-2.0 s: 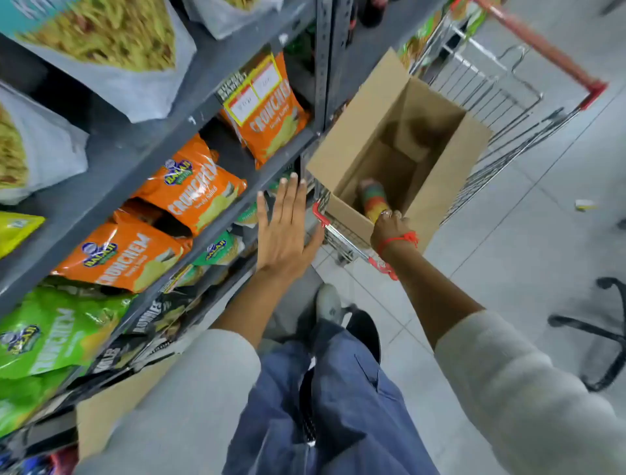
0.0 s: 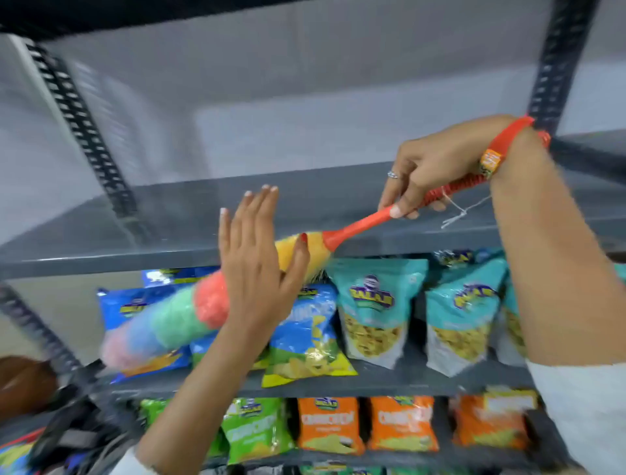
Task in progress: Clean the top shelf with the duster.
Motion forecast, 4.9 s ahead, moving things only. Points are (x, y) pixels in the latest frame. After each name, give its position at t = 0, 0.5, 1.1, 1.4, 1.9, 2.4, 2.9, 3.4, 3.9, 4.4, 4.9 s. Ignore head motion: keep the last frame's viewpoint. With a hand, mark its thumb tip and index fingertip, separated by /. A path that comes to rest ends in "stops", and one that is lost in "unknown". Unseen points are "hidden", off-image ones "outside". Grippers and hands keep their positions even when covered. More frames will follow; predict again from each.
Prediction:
rainbow duster with red handle: (303, 253) (186, 239) (184, 221) (227, 194) (219, 192) (290, 180) (319, 173) (395, 176) (389, 181) (493, 175) (447, 197)
left hand: (296, 229)/(271, 188) (256, 244)/(252, 228) (267, 243)/(266, 231) (267, 242)/(265, 232) (312, 241)/(311, 226) (357, 235)/(348, 227) (384, 240)/(379, 227) (422, 236)/(414, 229) (460, 245)/(456, 235) (497, 234)/(486, 223) (520, 238)/(509, 222)
right hand: (393, 217)/(383, 221) (278, 210)/(266, 210) (269, 204)/(259, 203) (294, 192)/(306, 199) (284, 178)/(302, 191) (341, 175)/(357, 172) (366, 166)/(402, 179) (435, 177)/(479, 186) (445, 181)/(499, 202) (539, 180)/(613, 200) (519, 197)/(596, 219)

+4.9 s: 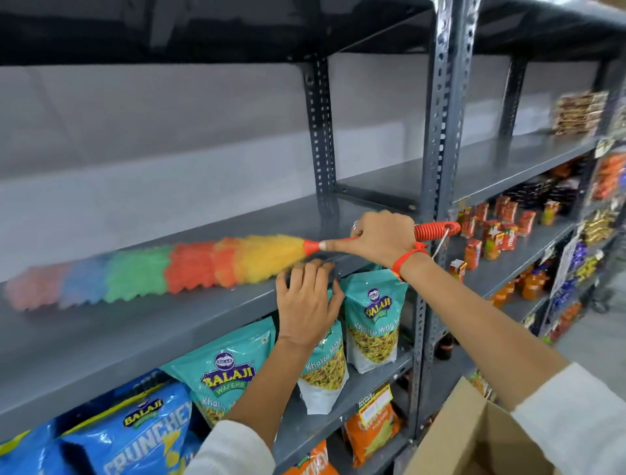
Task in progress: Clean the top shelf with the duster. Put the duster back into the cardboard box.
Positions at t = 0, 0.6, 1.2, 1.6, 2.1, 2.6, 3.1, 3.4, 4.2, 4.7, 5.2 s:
rainbow duster with red handle: (266, 258) (403, 214) (273, 229) outside outside (246, 254) (414, 214) (405, 222) outside outside outside
left hand: (332, 276)/(322, 264) (356, 270)/(340, 260) (299, 294)/(289, 279) (67, 383)/(56, 364) outside/(5, 392) (261, 303)/(258, 299) (340, 271)/(335, 264) (348, 285)/(339, 261) outside outside outside
right hand: (320, 245)/(370, 249) (441, 215)/(481, 223) (327, 237)/(365, 256) (6, 325)/(103, 305) (5, 330)/(71, 316) (289, 251)/(324, 253) (465, 219)/(484, 225) (457, 255)/(465, 274) outside outside outside

